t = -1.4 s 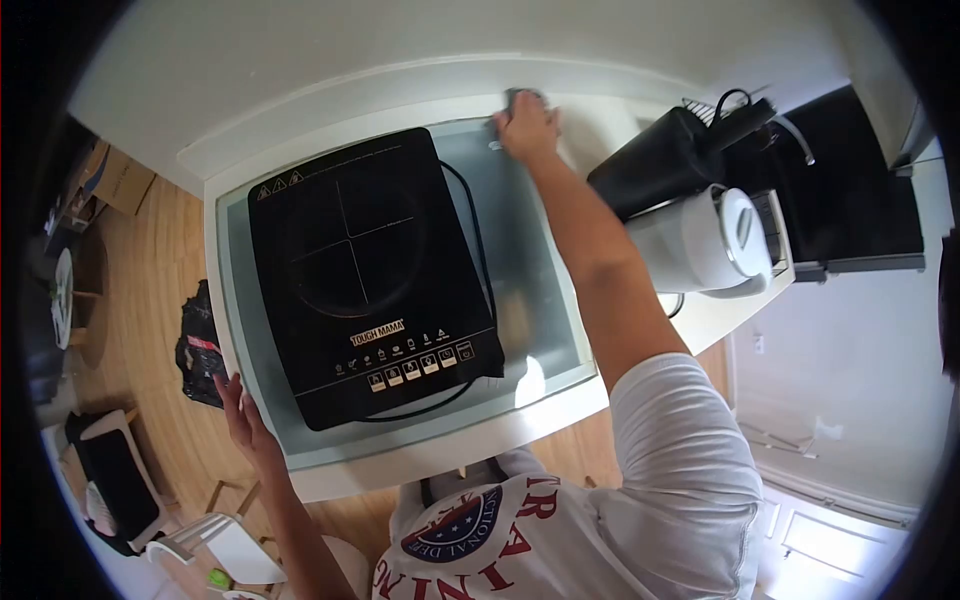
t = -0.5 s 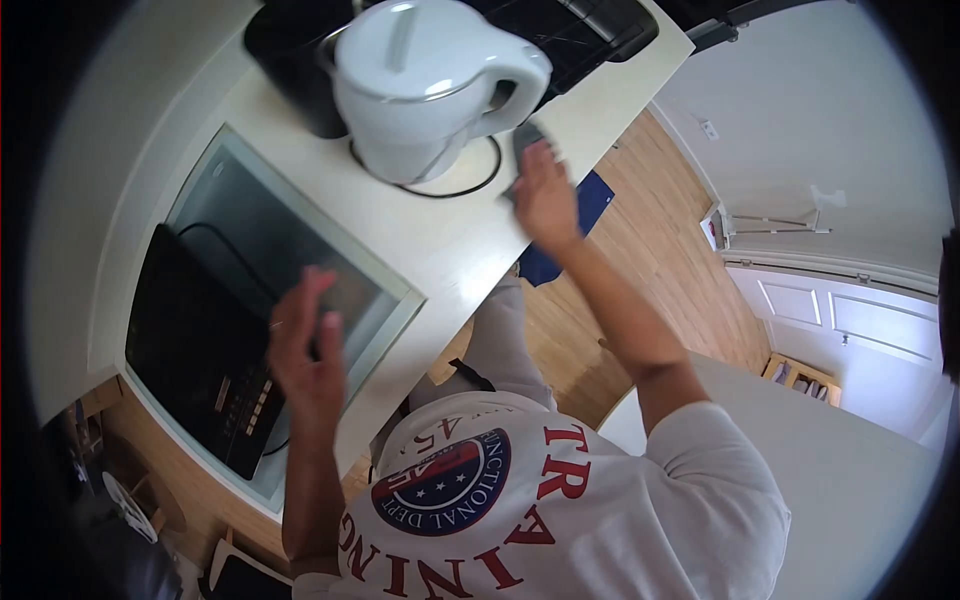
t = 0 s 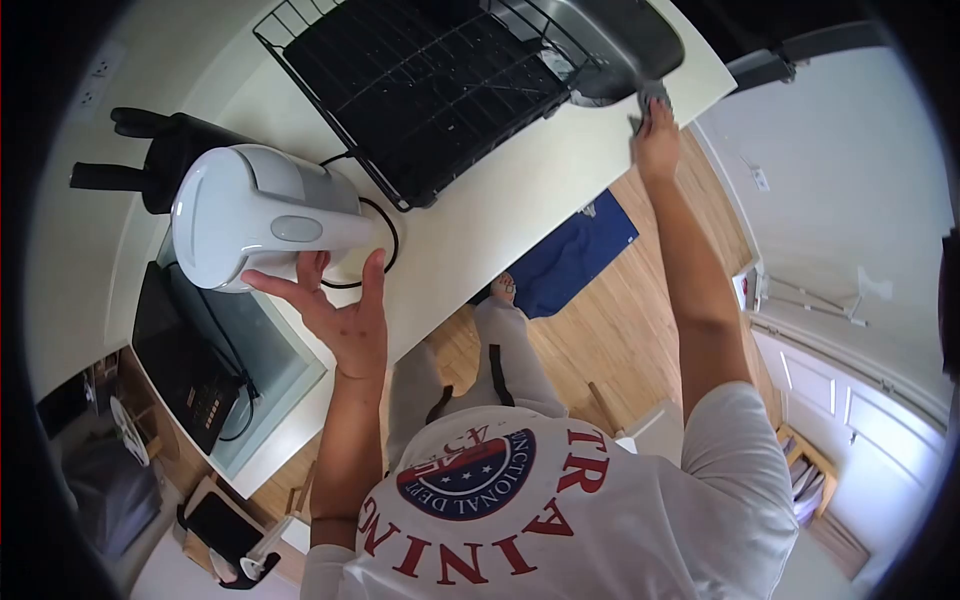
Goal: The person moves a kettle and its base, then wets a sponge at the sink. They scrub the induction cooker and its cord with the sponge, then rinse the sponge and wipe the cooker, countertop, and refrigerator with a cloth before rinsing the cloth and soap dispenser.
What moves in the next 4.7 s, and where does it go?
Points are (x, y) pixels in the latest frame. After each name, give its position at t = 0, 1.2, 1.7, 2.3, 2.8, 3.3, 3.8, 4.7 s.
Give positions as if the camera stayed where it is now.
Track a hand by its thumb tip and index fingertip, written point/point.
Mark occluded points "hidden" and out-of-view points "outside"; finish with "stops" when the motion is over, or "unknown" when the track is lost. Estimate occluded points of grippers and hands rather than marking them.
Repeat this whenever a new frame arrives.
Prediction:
gray cleaning cloth: (650, 106) (343, 222) (395, 253) (410, 271) (711, 76) outside hidden hidden
white electric kettle: (267, 214) (219, 291) (215, 289) (267, 238) (283, 241) (281, 226) stops
left hand: (370, 258)/(249, 269) (276, 356)/(207, 361) (285, 341)/(206, 340) (368, 295)/(270, 271) (358, 281)/(269, 306) (423, 305)/(365, 354) (539, 225)/(515, 201) (607, 152)/(596, 127)
right hand: (640, 121)/(645, 103) (343, 257)/(335, 211) (403, 282)/(396, 237) (424, 309)/(408, 273) (689, 80)/(707, 70) outside unknown

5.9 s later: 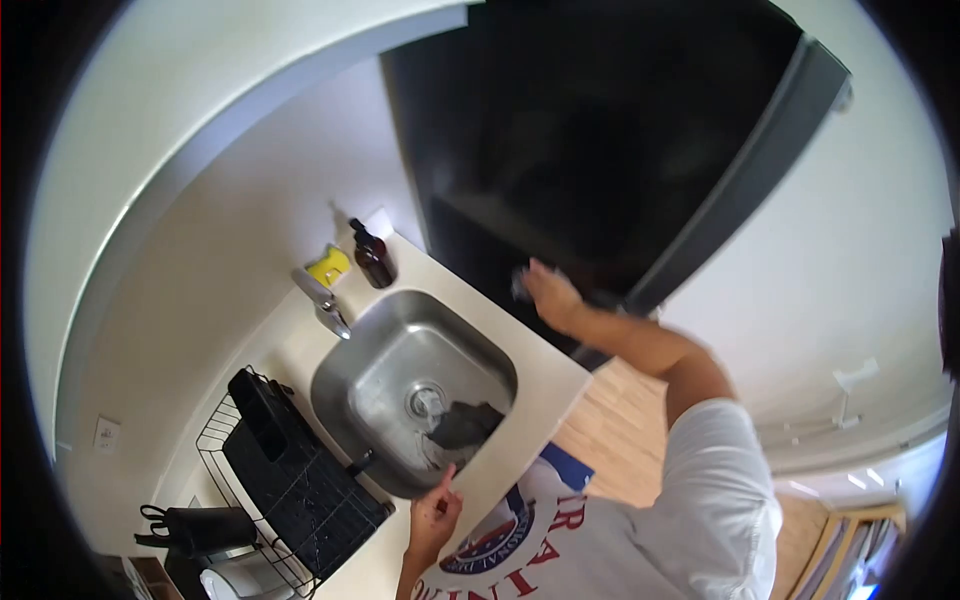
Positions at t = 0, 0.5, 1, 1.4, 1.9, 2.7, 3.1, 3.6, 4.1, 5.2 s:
gray cleaning cloth: (525, 280) (554, 278) (531, 62) hidden hidden hidden (429, 536) (375, 436) (336, 336) (407, 260)
black wire dish rack with tray: (297, 487) (297, 487) (297, 487) (297, 487) (297, 487) (292, 490) (292, 489) (275, 476) (301, 479) (302, 481)
left hand: (460, 496)/(453, 470) (456, 479)/(449, 452) (433, 467)/(420, 447) (428, 463)/(413, 444) (445, 448)/(425, 430) (334, 569)/(338, 546) (328, 536)/(332, 526) (324, 543)/(320, 526) (348, 541)/(350, 527) (422, 361)/(366, 358)
right hand: (543, 299)/(528, 278) (580, 302)/(565, 275) (485, 89)/(472, 56) (494, 301)/(485, 293) (498, 319)/(483, 310) (580, 351)/(572, 346) (451, 544)/(423, 548) (284, 407)/(270, 393) (349, 342)/(336, 328) (402, 271)/(399, 251)

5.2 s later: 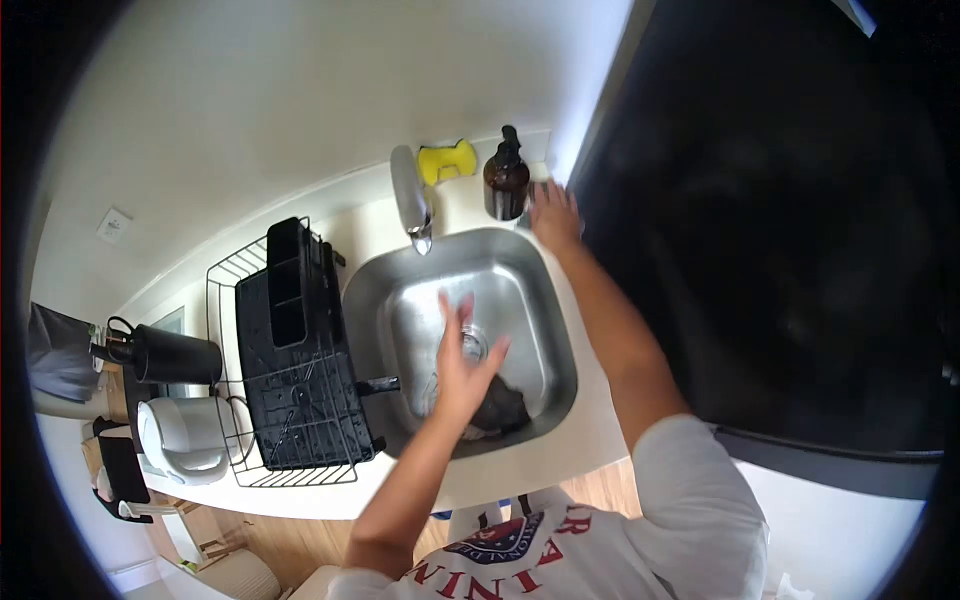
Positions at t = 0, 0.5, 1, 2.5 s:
gray cleaning cloth: (546, 204) (554, 192) (558, 222) (478, 381)
brown pump soap dispenser: (506, 181) (513, 158) (499, 190) (466, 313)
left hand: (500, 342)/(439, 298) (541, 177)/(461, 125) (529, 212)/(448, 158) (478, 336)/(404, 290)
right hand: (532, 211)/(541, 188) (509, 187)/(518, 166) (537, 231)/(547, 203) (472, 331)/(467, 293)

